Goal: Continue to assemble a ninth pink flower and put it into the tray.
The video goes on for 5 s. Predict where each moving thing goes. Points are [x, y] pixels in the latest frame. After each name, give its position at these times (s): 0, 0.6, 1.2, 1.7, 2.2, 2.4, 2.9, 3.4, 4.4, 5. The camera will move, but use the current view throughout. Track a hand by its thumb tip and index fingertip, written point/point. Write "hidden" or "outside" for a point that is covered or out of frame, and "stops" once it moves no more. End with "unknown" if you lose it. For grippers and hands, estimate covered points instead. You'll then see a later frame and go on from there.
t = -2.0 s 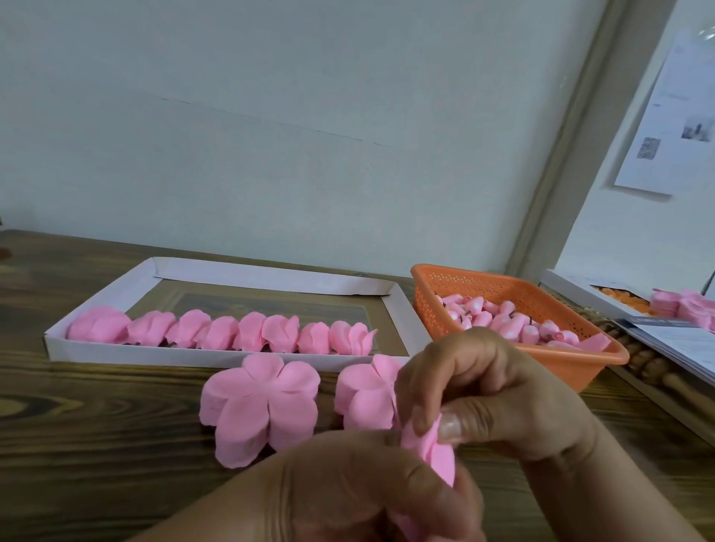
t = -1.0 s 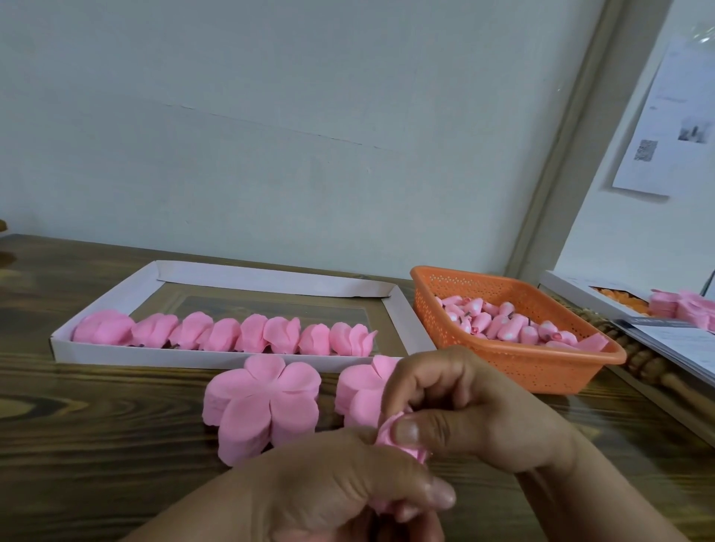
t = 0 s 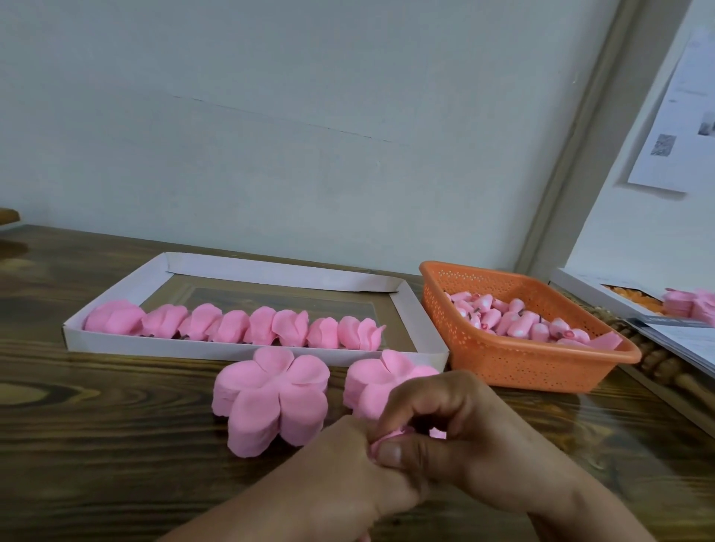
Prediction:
pink rose bud with short stem: [388, 440] [398, 380] [422, 351] [424, 357] [422, 359] [422, 360] [423, 315] [369, 345] [360, 353] [359, 353]
pink five-petal sheet: [275, 382] [275, 382] [275, 382] [277, 382] [273, 378] [280, 371] [333, 358] [344, 367] [348, 376] [345, 381]
left hand: [416, 462]/[389, 473] [321, 339]/[355, 392] [286, 344]/[294, 346] [286, 348]/[295, 356] [275, 352]/[280, 350] [285, 351]/[279, 355] [321, 348]/[335, 340] [325, 339]/[344, 337] [346, 355]/[361, 351] [361, 360]/[365, 354]
right hand: [371, 449]/[378, 454] [427, 369]/[411, 371] [432, 337]/[428, 346] [438, 342]/[431, 350] [432, 344]/[427, 355] [433, 345]/[428, 356] [432, 303]/[433, 312] [370, 331]/[373, 342] [360, 334]/[353, 342] [357, 329]/[360, 342]

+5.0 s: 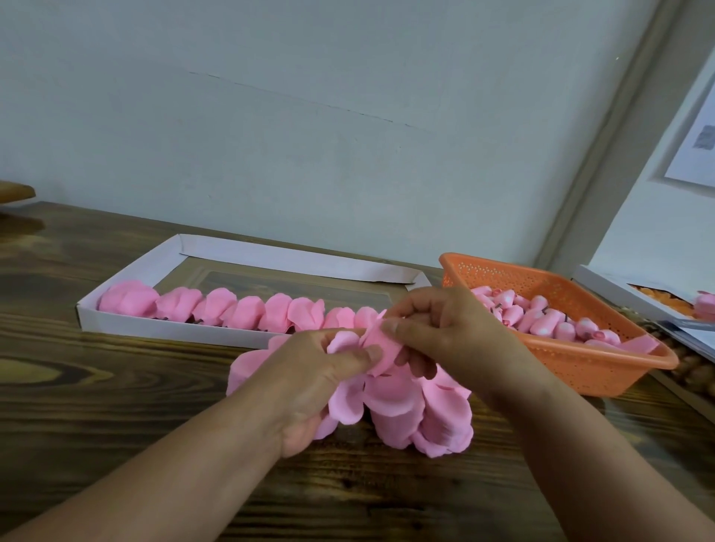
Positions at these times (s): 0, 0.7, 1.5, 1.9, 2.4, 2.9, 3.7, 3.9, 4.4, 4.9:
pink rose bud with short stem: [382, 346] [389, 352] [373, 364] [387, 354] [383, 352] [385, 354] [379, 360] [380, 359] [385, 362] [390, 364]
pink five-petal sheet: [369, 377] [370, 378] [351, 375] [376, 378] [377, 382] [376, 385] [360, 372] [372, 379] [372, 378] [384, 387]
left hand: [384, 354]/[388, 348] [389, 361]/[394, 345] [338, 331]/[352, 342] [380, 332]/[405, 368] [389, 359]/[401, 341] [388, 362]/[399, 345] [351, 316]/[369, 349] [365, 317]/[386, 360] [361, 301]/[403, 353] [395, 375]/[404, 362]
right hand: [381, 322]/[384, 335] [392, 345]/[398, 350] [379, 355]/[378, 364] [384, 345]/[390, 350] [390, 351]/[397, 340] [388, 354]/[396, 345] [386, 349]/[392, 354] [378, 347]/[387, 350] [386, 347]/[387, 347] [396, 352]/[395, 354]

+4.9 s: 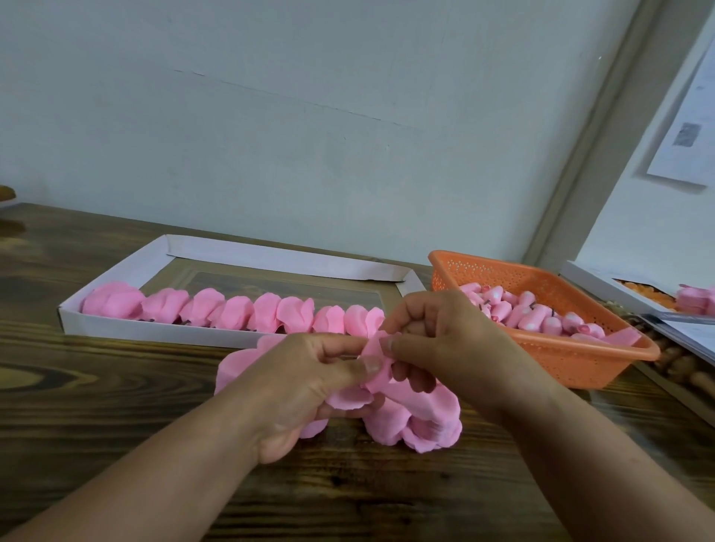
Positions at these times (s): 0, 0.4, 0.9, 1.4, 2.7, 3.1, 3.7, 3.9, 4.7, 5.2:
pink rose bud with short stem: [378, 360] [387, 361] [392, 347] [376, 332] [366, 340] [368, 339] [369, 344] [373, 348] [372, 358] [365, 337]
pink five-petal sheet: [372, 383] [384, 385] [374, 363] [363, 346] [359, 360] [362, 359] [364, 366] [369, 368] [372, 376] [366, 348]
left hand: [383, 370]/[392, 358] [387, 374]/[401, 363] [362, 314]/[379, 339] [341, 332]/[360, 328] [352, 325]/[361, 296] [354, 329]/[362, 339] [359, 334]/[374, 322] [364, 337]/[374, 319] [371, 353]/[381, 368] [363, 336]/[372, 348]
right hand: [384, 348]/[382, 350] [397, 366]/[383, 358] [392, 343]/[398, 339] [379, 323]/[384, 325] [366, 330]/[374, 338] [367, 327]/[375, 336] [369, 334]/[362, 313] [371, 338]/[369, 335] [368, 338]/[363, 329] [388, 395]/[382, 367]

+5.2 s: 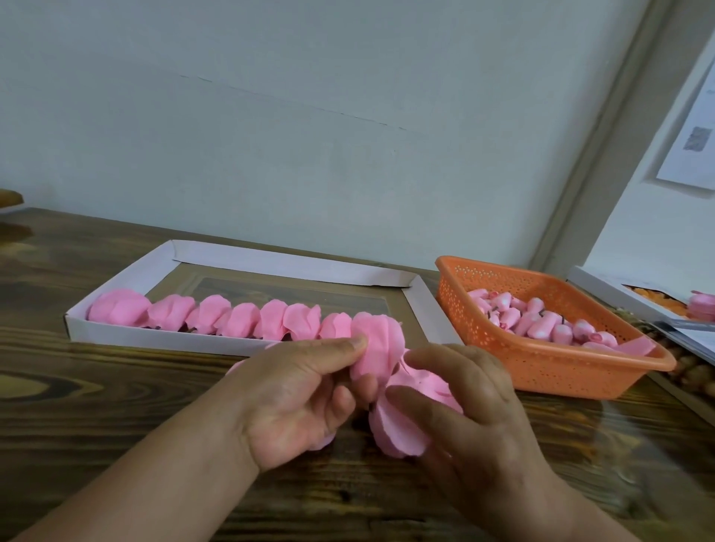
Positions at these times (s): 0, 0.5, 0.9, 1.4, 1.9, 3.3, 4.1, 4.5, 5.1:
pink rose bud with short stem: [377, 349] [376, 355] [379, 353] [385, 349] [394, 353] [395, 359] [402, 369] [398, 372] [399, 350]
pink five-petal sheet: [378, 360] [380, 369] [382, 360] [388, 356] [396, 360] [396, 368] [404, 378] [401, 383] [399, 357]
left hand: [375, 347]/[385, 360] [384, 354]/[395, 366] [377, 345]/[398, 358] [389, 343]/[421, 354] [387, 351]/[403, 371] [404, 352]/[435, 374] [408, 362]/[439, 381] [413, 364]/[429, 394] [395, 353]/[427, 376]
right hand: [400, 408]/[394, 379] [385, 361]/[373, 366] [378, 337]/[391, 352] [379, 341]/[396, 349] [412, 374]/[405, 351] [394, 348]/[413, 372] [400, 351]/[404, 354] [392, 339]/[399, 349] [417, 365]/[421, 351]

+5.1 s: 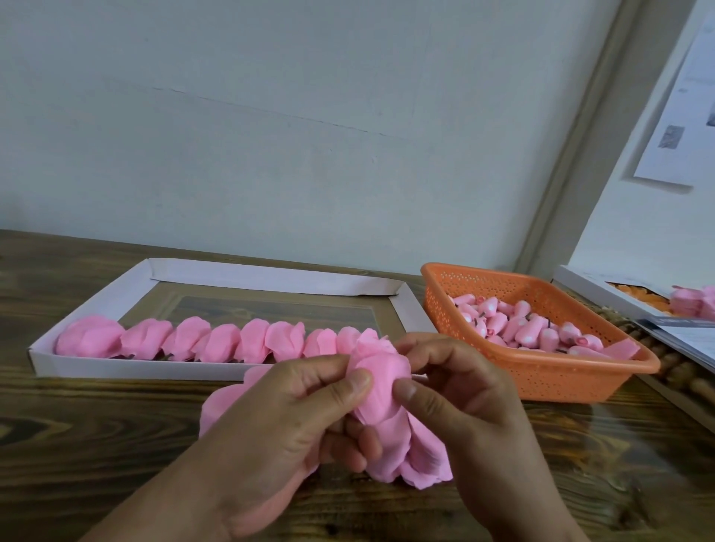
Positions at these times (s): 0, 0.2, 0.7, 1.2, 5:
left hand: [372, 385]/[406, 409] [379, 388]/[409, 413] [385, 374]/[395, 371] [385, 374]/[397, 375] unknown
right hand: [396, 395]/[400, 379] [389, 396]/[400, 382] [391, 419]/[401, 394] [400, 393]/[408, 400] unknown

